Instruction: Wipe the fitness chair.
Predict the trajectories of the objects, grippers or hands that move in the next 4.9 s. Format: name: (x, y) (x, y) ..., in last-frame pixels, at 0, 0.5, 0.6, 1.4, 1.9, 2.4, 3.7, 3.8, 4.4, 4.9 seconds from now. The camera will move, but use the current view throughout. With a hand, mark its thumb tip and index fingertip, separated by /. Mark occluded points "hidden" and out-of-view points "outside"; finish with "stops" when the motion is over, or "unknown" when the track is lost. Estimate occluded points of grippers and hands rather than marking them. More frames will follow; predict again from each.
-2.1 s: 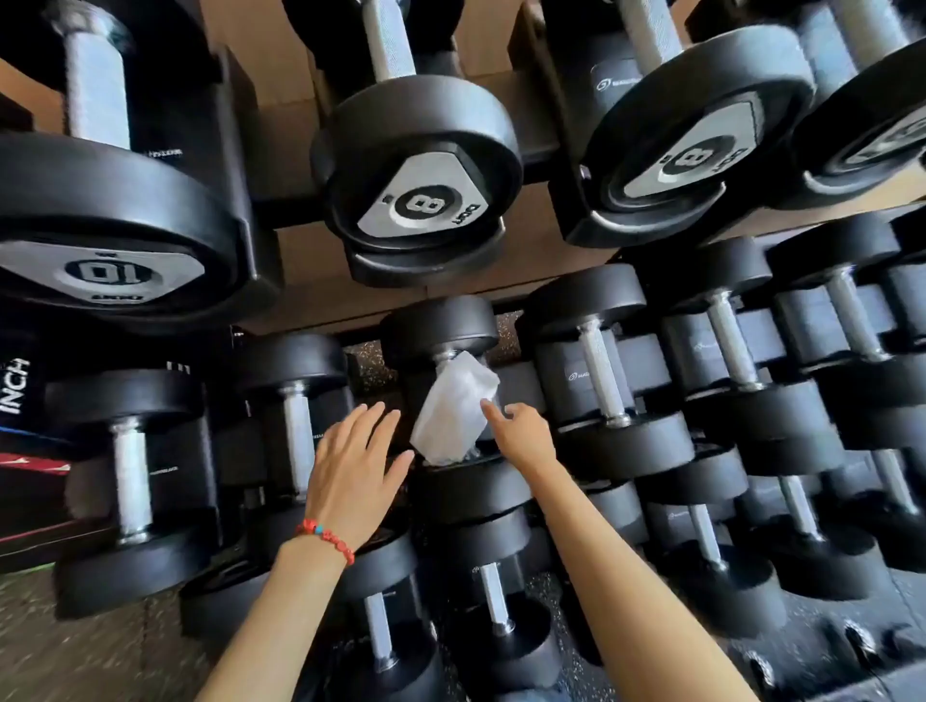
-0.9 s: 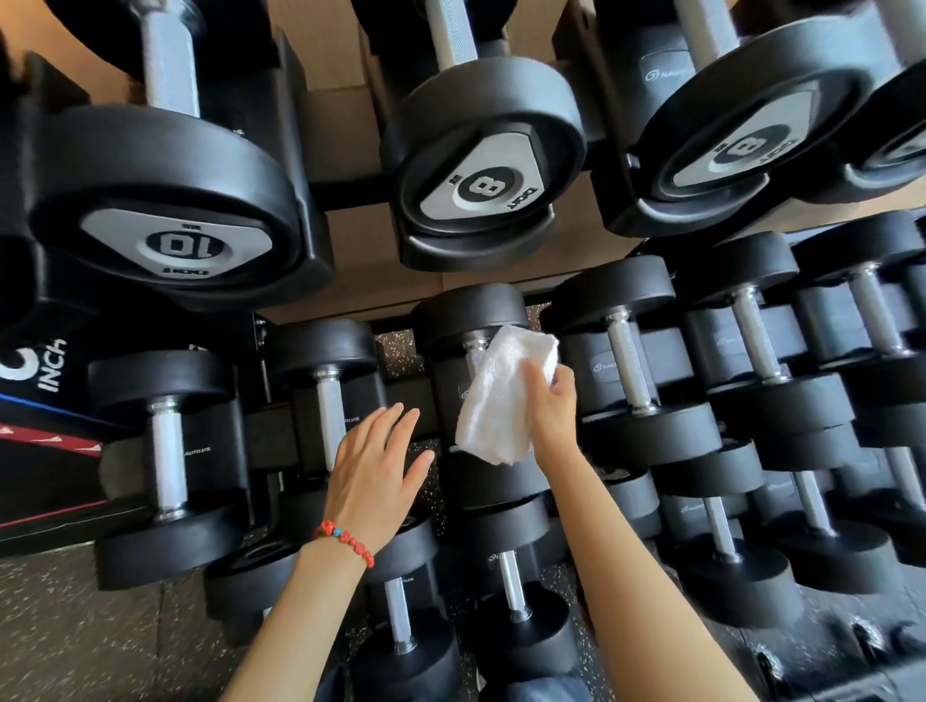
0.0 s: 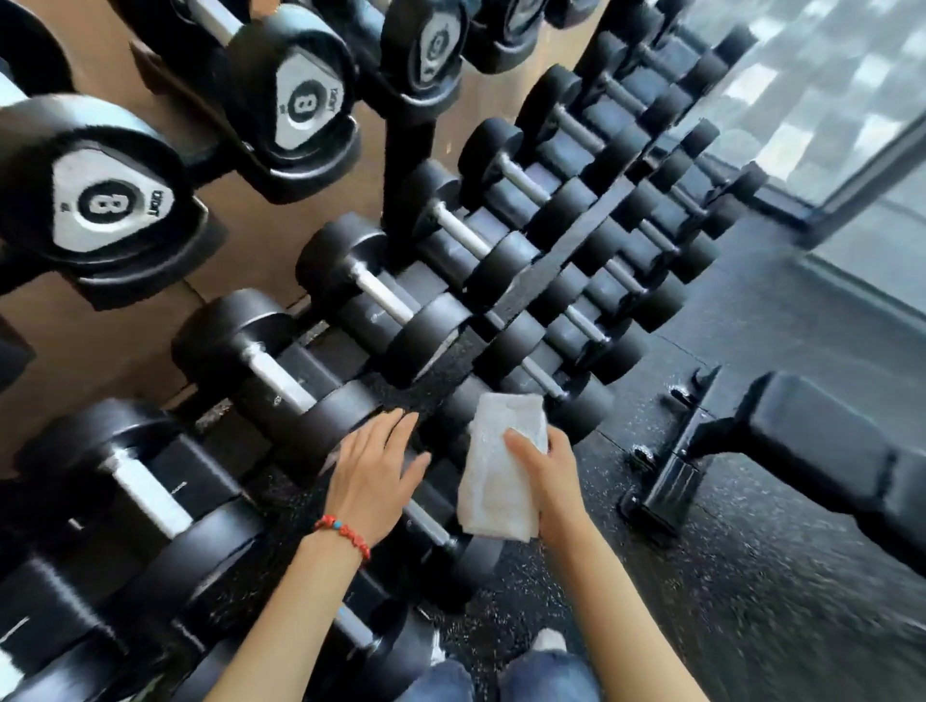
white towel: (501, 466) (796, 584) (857, 609) outside outside (916, 453) (832, 431) (813, 442) (797, 424) (823, 431)
left hand: (422, 454)/(408, 430) (721, 522)/(684, 485) (789, 536)/(742, 498) outside/(891, 427) (917, 407)/(876, 395) (854, 406)/(823, 394) (772, 423)/(772, 406) (770, 420)/(772, 404) (763, 415)/(766, 399) (791, 419)/(794, 402)
right hand: (508, 430)/(523, 423) (817, 550)/(817, 541) (878, 575)/(881, 569) outside outside (920, 436)/outside (832, 418)/(847, 423) (812, 429)/(827, 432) (795, 411)/(809, 411) (825, 419)/(833, 420)

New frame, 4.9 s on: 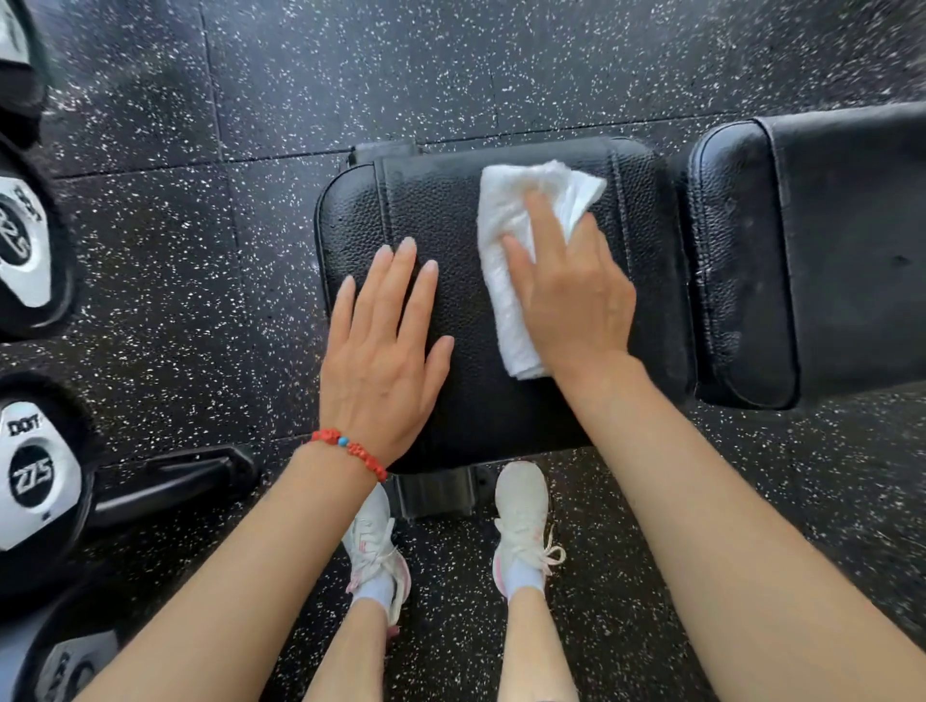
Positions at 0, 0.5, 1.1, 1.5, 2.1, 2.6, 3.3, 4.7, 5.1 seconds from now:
white towel: (531, 268) (625, 211) (662, 215) (753, 329) (743, 262) (859, 355) (843, 257) outside outside
left hand: (438, 325)/(420, 259) (453, 319)/(431, 255) (519, 320)/(502, 255) (609, 292)/(595, 226) (620, 288)/(603, 224) (678, 293)/(646, 229) (766, 243)/(736, 186) (807, 237)/(783, 178) (857, 237)/(841, 175)
right hand: (514, 238)/(539, 206) (608, 166)/(645, 116) (644, 172)/(681, 129) (732, 301)/(760, 271) (723, 230)/(758, 202) (833, 326)/(894, 279) (818, 224)/(845, 190) outside outside

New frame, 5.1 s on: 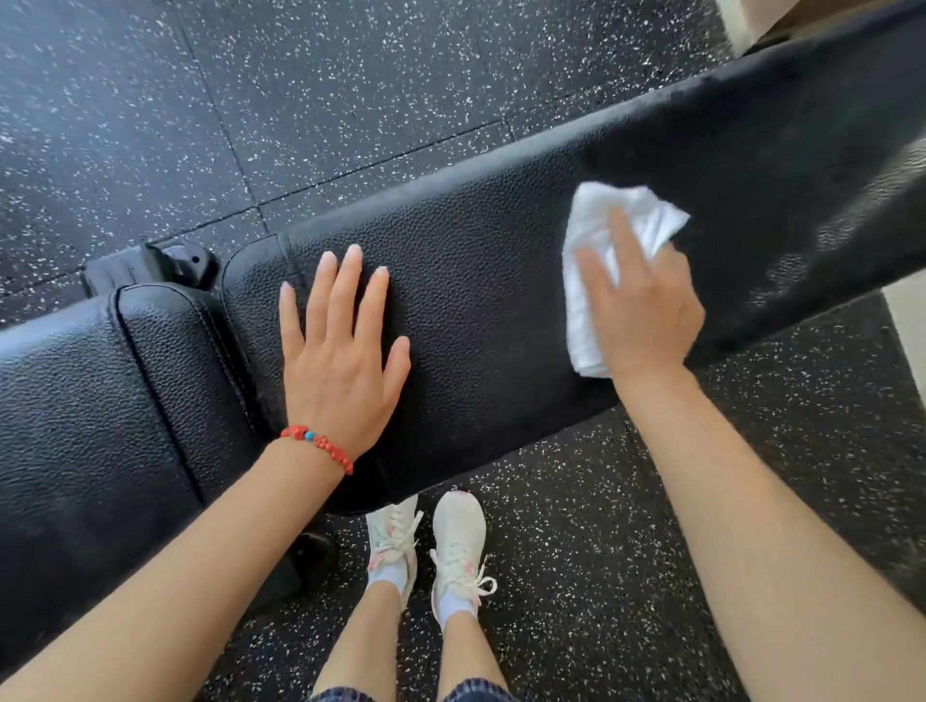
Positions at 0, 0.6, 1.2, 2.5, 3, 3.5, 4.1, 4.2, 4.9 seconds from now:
white towel: (615, 278) (652, 312) (620, 254) (799, 141) (815, 208) (860, 256) (878, 221) (838, 221) (917, 87)
left hand: (397, 328)/(370, 268) (451, 312)/(433, 250) (547, 265)/(524, 207) (624, 227)/(600, 171) (656, 225)/(641, 165) (659, 230)/(645, 173) (767, 169)/(754, 113) (768, 168)/(755, 112) (827, 138)/(802, 83)
right hand: (586, 243)/(620, 208) (619, 279)/(648, 254) (587, 224)/(604, 193) (778, 104)/(799, 71) (800, 171)/(821, 144) (843, 217)/(866, 198) (861, 185)/(872, 169) (824, 189)/(829, 171) (910, 50)/outside

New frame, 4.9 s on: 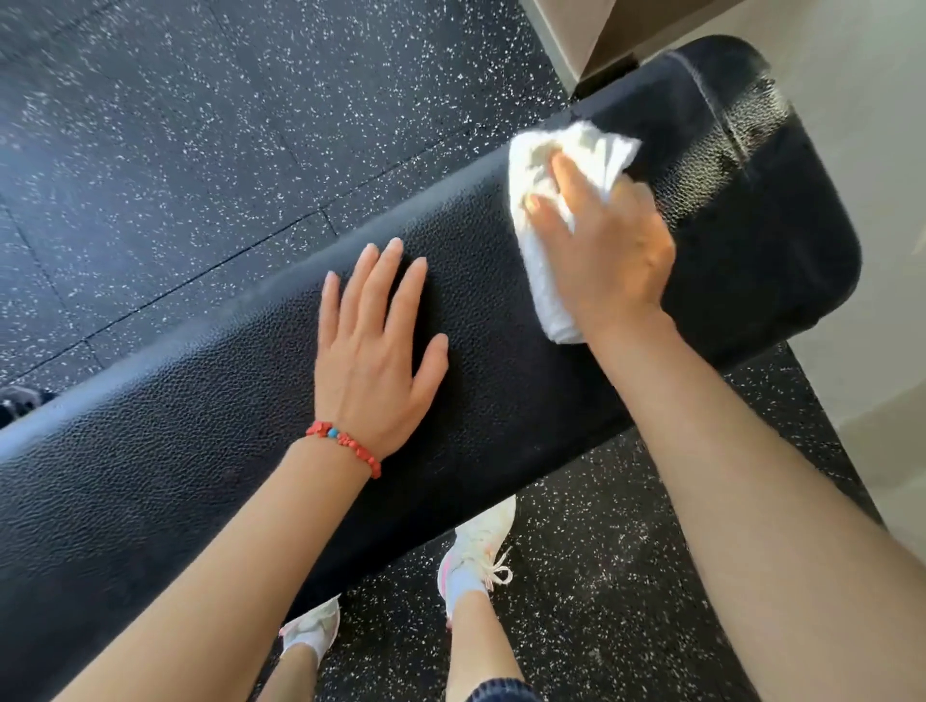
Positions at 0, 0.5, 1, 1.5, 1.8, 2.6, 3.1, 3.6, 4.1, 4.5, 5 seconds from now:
white towel: (566, 229) (609, 165) (664, 167) (769, 238) (739, 135) (813, 250) (716, 335) (642, 400) (819, 584) outside hidden
left hand: (436, 324)/(409, 256) (447, 307)/(407, 248) (501, 266)/(468, 201) (559, 236)/(531, 169) (623, 218)/(613, 148) (623, 218)/(609, 146) (608, 245)/(614, 190) (565, 329)/(575, 270) (725, 436)/(707, 365) outside unknown
right hand: (535, 195)/(564, 149) (592, 105)/(612, 69) (640, 122)/(663, 82) (746, 191)/(772, 167) (734, 76)/(766, 55) (813, 193)/(847, 190) (704, 296)/(739, 294) (639, 354)/(667, 340) (836, 534)/(857, 511) outside unknown

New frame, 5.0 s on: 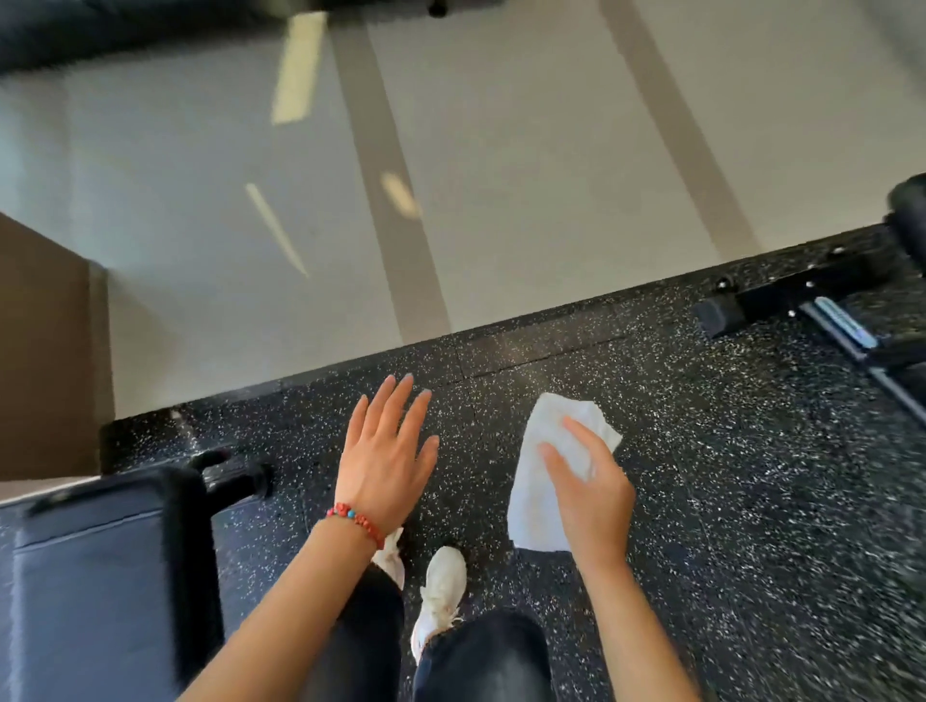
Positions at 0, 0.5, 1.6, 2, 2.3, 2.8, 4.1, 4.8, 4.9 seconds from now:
white towel: (557, 472) (669, 352) outside outside outside outside outside outside outside
left hand: (433, 433)/(420, 400) (565, 281)/(548, 262) outside outside outside outside outside outside outside
right hand: (544, 445)/(560, 417) (660, 317)/(680, 300) outside outside outside outside outside outside outside

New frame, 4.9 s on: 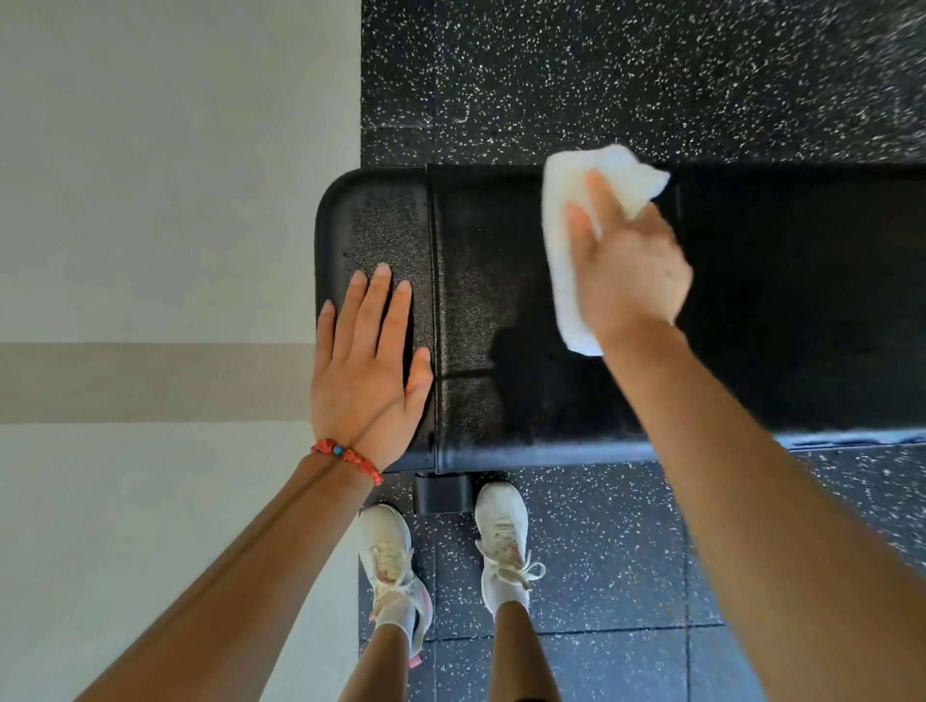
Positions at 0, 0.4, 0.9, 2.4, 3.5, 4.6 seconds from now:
white towel: (598, 246) (498, 265) (546, 316) (691, 277) (761, 318) outside
left hand: (416, 340)/(397, 281) (415, 339)/(395, 282) (415, 342)/(395, 285) (551, 374)/(528, 316) (650, 320)/(628, 260) (787, 305)/(771, 255)
right hand: (578, 200)/(602, 156) (465, 230)/(481, 219) (509, 284)/(525, 269) (665, 238)/(683, 195) (739, 275)/(741, 262) outside

